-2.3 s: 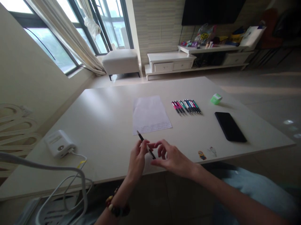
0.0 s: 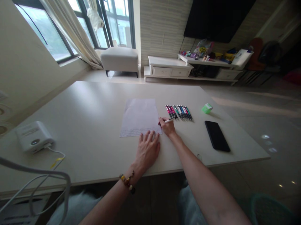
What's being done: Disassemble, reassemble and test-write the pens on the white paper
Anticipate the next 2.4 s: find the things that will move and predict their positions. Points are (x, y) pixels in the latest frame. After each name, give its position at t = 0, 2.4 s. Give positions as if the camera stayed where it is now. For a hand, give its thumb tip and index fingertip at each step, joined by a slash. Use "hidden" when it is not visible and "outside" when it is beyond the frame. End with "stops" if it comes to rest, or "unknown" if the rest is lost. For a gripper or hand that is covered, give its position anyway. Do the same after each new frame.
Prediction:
white and black pen: (168, 121) (166, 112)
left hand: (159, 143)/(160, 134) (190, 187)/(189, 180)
right hand: (161, 119)/(159, 122) (165, 116)/(165, 107)

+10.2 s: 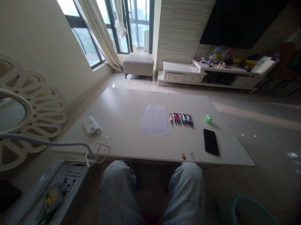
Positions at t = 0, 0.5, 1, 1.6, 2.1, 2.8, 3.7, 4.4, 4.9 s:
bunch of colored pens: (183, 119) (183, 119) (183, 119) (178, 116) (175, 113) (144, 126) (126, 122) (127, 121) (129, 121)
white sheet of paper: (154, 119) (154, 119) (154, 119) (154, 119) (162, 117) (163, 117) (162, 115) stops

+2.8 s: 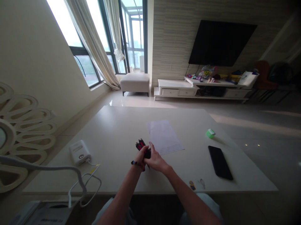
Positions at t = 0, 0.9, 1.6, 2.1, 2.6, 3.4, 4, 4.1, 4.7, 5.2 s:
bunch of colored pens: (143, 149) (124, 144) stops
magenta pen barrel: hidden hidden hidden (137, 140) (155, 143) (159, 153) (157, 154) stops
black pen grip with tip: hidden hidden hidden (139, 147) (162, 140) (163, 152) (160, 153) stops
right hand: (147, 158)/(149, 143) (166, 149)/(169, 142) (164, 141)/(164, 138) (160, 141)/(158, 145) (163, 138)/(165, 145) (164, 146)/(167, 157) (162, 151)/(163, 158) (162, 152)/(163, 158) (161, 152)/(161, 154) (161, 152)/(160, 155)

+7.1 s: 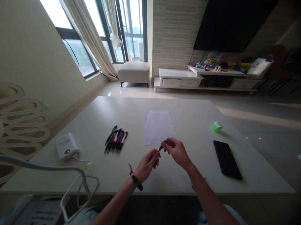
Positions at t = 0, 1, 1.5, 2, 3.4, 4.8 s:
magenta pen barrel: (154, 156) (153, 159) (154, 162) (152, 164) (152, 155) (153, 152)
black pen grip with tip: (163, 146) (166, 155) stops
thin pen refill: hidden (157, 148) (157, 151) (154, 149) (160, 155) (160, 155)
left hand: (159, 153)/(160, 158) (158, 152)/(159, 158) (159, 154)/(159, 161) (156, 153)/(157, 158) (153, 147)/(151, 145) (154, 152)/(150, 153)
right hand: (163, 142)/(164, 146) (164, 145)/(163, 147) (165, 143)/(165, 147) (165, 147)/(165, 152) (168, 142)/(167, 142) (169, 153)/(168, 154)

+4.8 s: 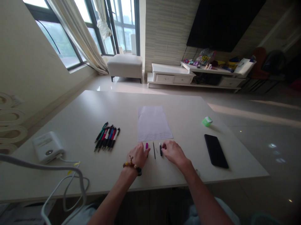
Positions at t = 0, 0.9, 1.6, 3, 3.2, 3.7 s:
magenta pen barrel: (147, 149) (144, 145) (146, 147) (152, 147) (153, 147) (153, 144)
thin pen refill: (154, 151) (154, 151) (152, 145) (162, 132) (160, 133) (158, 134)
left hand: (148, 149)/(144, 150) (145, 147)/(144, 148) (148, 149)/(146, 151) (153, 150)/(153, 149) (153, 149)/(154, 148) (154, 146)/(155, 146)
right hand: (163, 149)/(162, 149) (157, 148)/(158, 149) (152, 146)/(153, 148) (164, 129)/(163, 130) (162, 131)/(161, 133) (159, 133)/(159, 136)

